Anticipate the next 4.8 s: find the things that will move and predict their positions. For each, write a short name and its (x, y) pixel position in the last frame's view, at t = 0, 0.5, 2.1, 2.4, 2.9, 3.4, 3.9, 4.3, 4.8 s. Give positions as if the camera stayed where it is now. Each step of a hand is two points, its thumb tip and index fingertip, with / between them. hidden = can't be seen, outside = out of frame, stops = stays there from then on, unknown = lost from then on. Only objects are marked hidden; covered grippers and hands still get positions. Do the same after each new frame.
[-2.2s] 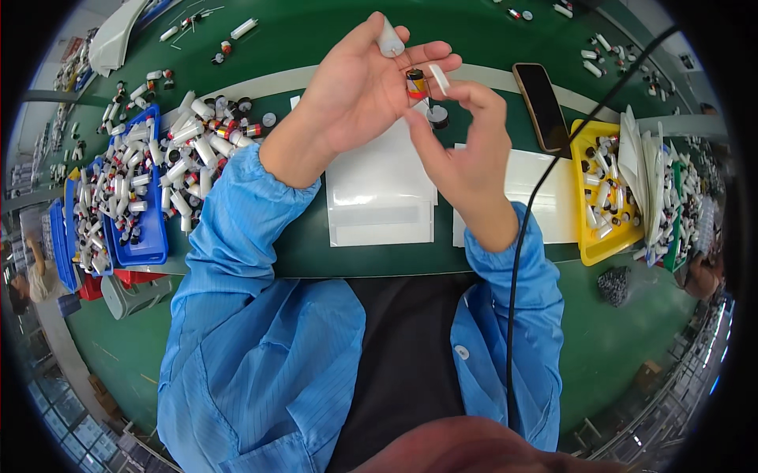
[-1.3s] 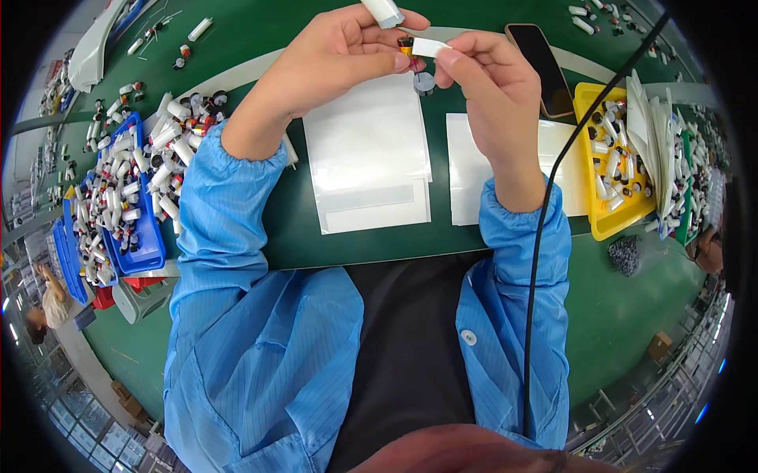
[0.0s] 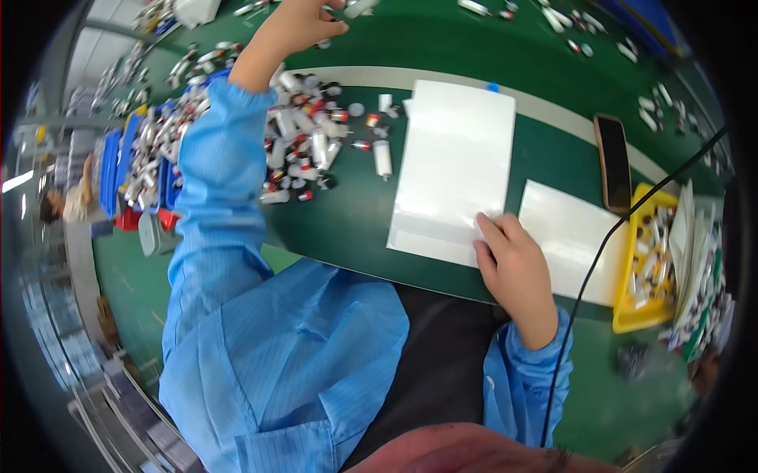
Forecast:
white cylinder with wired battery and cap: hidden (356, 12) (497, 75) (486, 77) (497, 94) (496, 107) (478, 122) (480, 159) (568, 140)
small white adhesive strip: hidden hidden (551, 93) (555, 103) (522, 133) (516, 131) (517, 144) hidden hidden
left hand: (344, 27)/(340, 9) outside (509, 105)/(528, 106) (506, 125)/(520, 99) (506, 130)/(525, 109) (511, 141)/(528, 117) (517, 147)/(539, 124) (510, 157)/(530, 134) (512, 144)/(529, 134)
right hand: (486, 242)/(486, 220) (499, 255)/(495, 239) (499, 143)/(541, 111) (519, 139)/(559, 118) (535, 140)/(533, 130) (527, 136)/(529, 129) (525, 145)/(535, 112) (490, 158)/(504, 135) (550, 132)/(541, 109)

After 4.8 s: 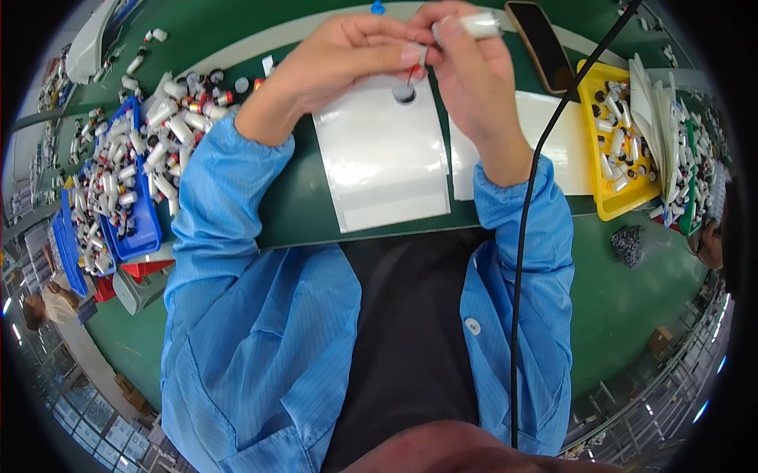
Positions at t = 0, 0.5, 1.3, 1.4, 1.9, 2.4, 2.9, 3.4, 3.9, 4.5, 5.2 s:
white cylinder with wired battery and cap: (471, 26) (145, 42) hidden hidden hidden hidden hidden hidden hidden hidden hidden
white cylinder with wired battery and cap: hidden hidden outside outside (354, 63) (357, 51) (349, 63) outside outside outside outside
small white adhesive strip: hidden hidden hidden hidden hidden hidden hidden outside outside (374, 34) (383, 28)
left hand: (406, 52)/(426, 36) (153, 15)/(151, 14) outside outside (360, 63)/(374, 87) (362, 58)/(375, 83) (357, 47)/(369, 82) outside (370, 22)/outside stops
right hand: (445, 23)/(427, 4) (373, 232)/(354, 208) (372, 229)/(349, 211) (370, 225)/(349, 208) (375, 215)/(359, 199) (372, 215)/(360, 204) (377, 227)/(369, 217) (346, 61)/(357, 15) (383, 42)/(399, 7) (388, 36)/(393, 22) (398, 25)/(400, 17)

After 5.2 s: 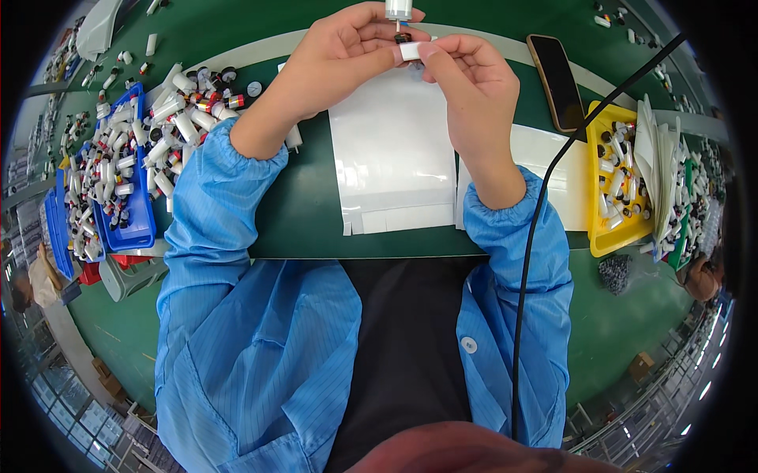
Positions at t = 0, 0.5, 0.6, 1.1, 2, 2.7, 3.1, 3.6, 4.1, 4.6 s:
white cylinder with wired battery and cap: (398, 8) (427, 25) (428, 26) (417, 27) (429, 25) (279, 11) (168, 39) hidden hidden hidden
white cylinder with wired battery and cap: hidden hidden hidden hidden hidden hidden hidden outside (360, 92) (365, 80)
small white adhesive strip: (412, 51) (417, 82) (418, 84) (415, 70) (407, 53) hidden hidden hidden hidden hidden
left hand: (401, 48)/(414, 11) (410, 83)/(433, 48) (409, 84)/(433, 50) (411, 69)/(432, 39) (407, 60)/(428, 28) (226, 28)/outside outside outside (349, 72)/(375, 112) (360, 83)/(379, 99)
right hand: (429, 50)/(431, 42) (422, 43)/outside (427, 43)/outside (441, 45)/outside (422, 57)/(424, 47) (381, 225)/(375, 205) (376, 232)/(366, 215) (374, 235)/(360, 219) (371, 234)/(364, 223) (393, 275)/(394, 269)

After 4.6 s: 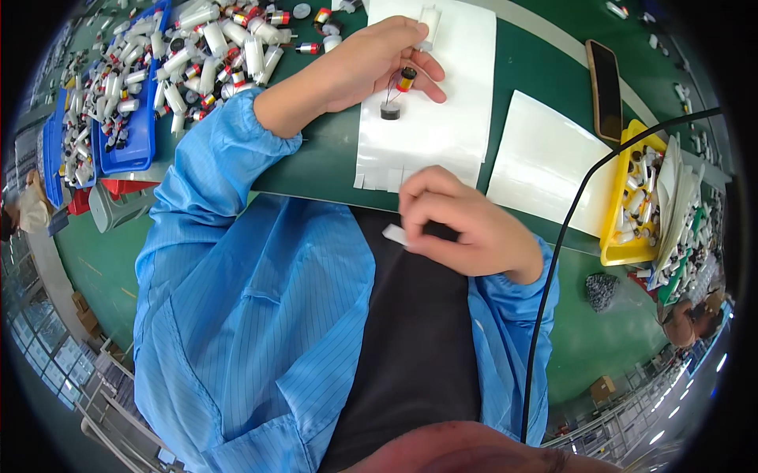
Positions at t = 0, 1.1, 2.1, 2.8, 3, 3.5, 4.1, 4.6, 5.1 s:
white cylinder with wired battery and cap: (428, 26) outside outside (523, 60) outside hidden hidden hidden hidden
white cylinder with wired battery and cap: hidden hidden hidden hidden hidden outside (466, 65) (424, 46) (438, 34)
small white adhesive strip: (396, 234) (541, 9) (521, 22) hidden hidden hidden hidden hidden hidden
left hand: (423, 27)/(436, 49) (501, 4)/outside (517, 23)/(532, 8) (524, 36)/(550, 13) outside outside (427, 14)/(422, 32) (432, 41)/(424, 61) (438, 33)/(432, 50)
right hand: (420, 232)/(424, 225) (508, 34)/(545, 20) (532, 31)/(539, 28) (551, 42)/(523, 8) (444, 148)/(444, 120) (404, 190)/(396, 166) (401, 198)/(400, 176) (404, 193)/(402, 183) (458, 242)/(484, 236)

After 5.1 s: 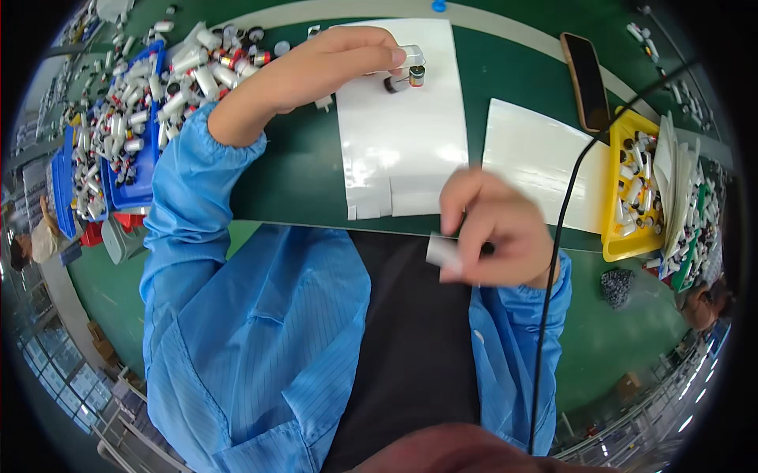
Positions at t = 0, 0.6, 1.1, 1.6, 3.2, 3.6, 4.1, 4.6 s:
white cylinder with wired battery and cap: (405, 57) outside outside outside outside outside (424, 4) (429, 3)
small white adhesive strip: (444, 252) (546, 9) (542, 14) (532, 21) (484, 26) (488, 32) stops
left hand: (403, 57)/(403, 73) outside/(470, 6) (478, 25)/(494, 15) (471, 21)/(486, 6) (474, 25)/(491, 12) (472, 27)/(492, 10) (476, 32)/(483, 13) (487, 30)/(494, 2)
right hand: (442, 256)/(465, 248) (464, 46)/(527, 13) (477, 46)/(521, 21) (515, 46)/(537, 37) (502, 43)/(518, 31) (498, 43)/(506, 41) (491, 53)/(499, 53) (503, 36)/(510, 32)

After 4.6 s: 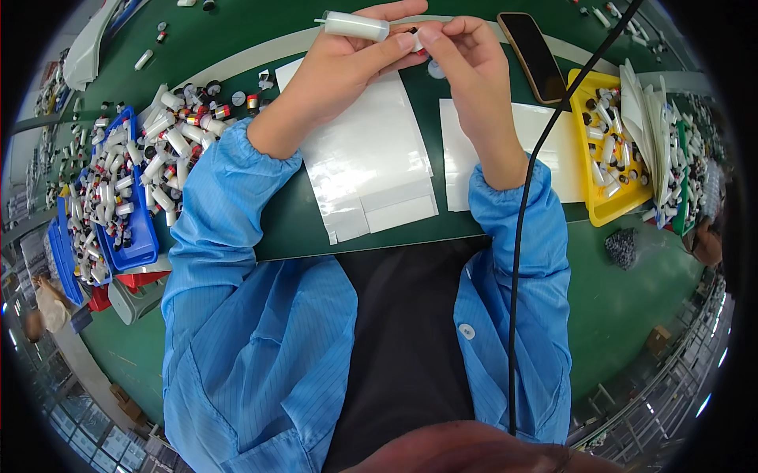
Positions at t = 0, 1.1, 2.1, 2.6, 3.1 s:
left hand: (413, 37)/(418, 6) (146, 59)/(142, 63) (158, 98)/(154, 84) outside outside
right hand: (430, 37)/(439, 32) (419, 166)/(427, 162) (408, 170)/(413, 164) (387, 190)/(381, 164) (392, 202)/(388, 180)

